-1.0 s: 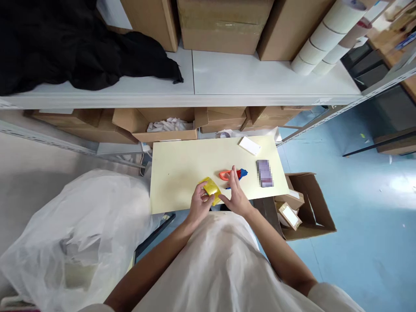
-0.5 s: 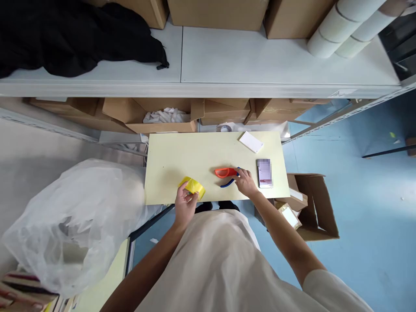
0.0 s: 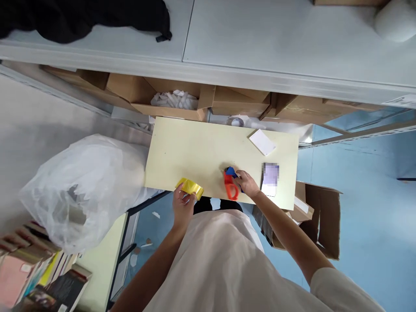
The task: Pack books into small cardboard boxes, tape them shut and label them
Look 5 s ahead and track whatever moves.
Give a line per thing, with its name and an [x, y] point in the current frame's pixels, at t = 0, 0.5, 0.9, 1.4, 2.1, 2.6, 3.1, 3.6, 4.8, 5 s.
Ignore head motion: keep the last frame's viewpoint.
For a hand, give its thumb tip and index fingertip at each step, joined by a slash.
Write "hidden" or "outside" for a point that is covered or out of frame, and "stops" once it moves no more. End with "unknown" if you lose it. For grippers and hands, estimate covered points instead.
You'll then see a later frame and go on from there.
yellow tape roll: [190, 188] [192, 186] [189, 189] [190, 189] [188, 193] [188, 197] [188, 198] [184, 193] [187, 203] [188, 208]
orange and blue tape dispenser: [231, 182] [233, 181] [225, 176] [211, 177] [209, 180] [212, 179] [208, 188] [205, 188] [201, 194] [199, 196]
left hand: [195, 193]/[184, 185] [196, 192]/[187, 182] [193, 192]/[188, 179] [197, 197]/[194, 181] [190, 195]/[188, 179] [189, 200]/[188, 182] [189, 201]/[188, 183] [193, 205]/[191, 185] [190, 201]/[189, 188] [186, 199]/[186, 193]
right hand: [237, 181]/[232, 181] [239, 180]/[237, 178] [230, 177]/[231, 179] [216, 176]/[220, 178] [207, 183]/[218, 178] [206, 185]/[219, 182] [205, 199]/[216, 191] [198, 201]/[212, 196] [199, 209]/[212, 195] [201, 210]/[212, 194]

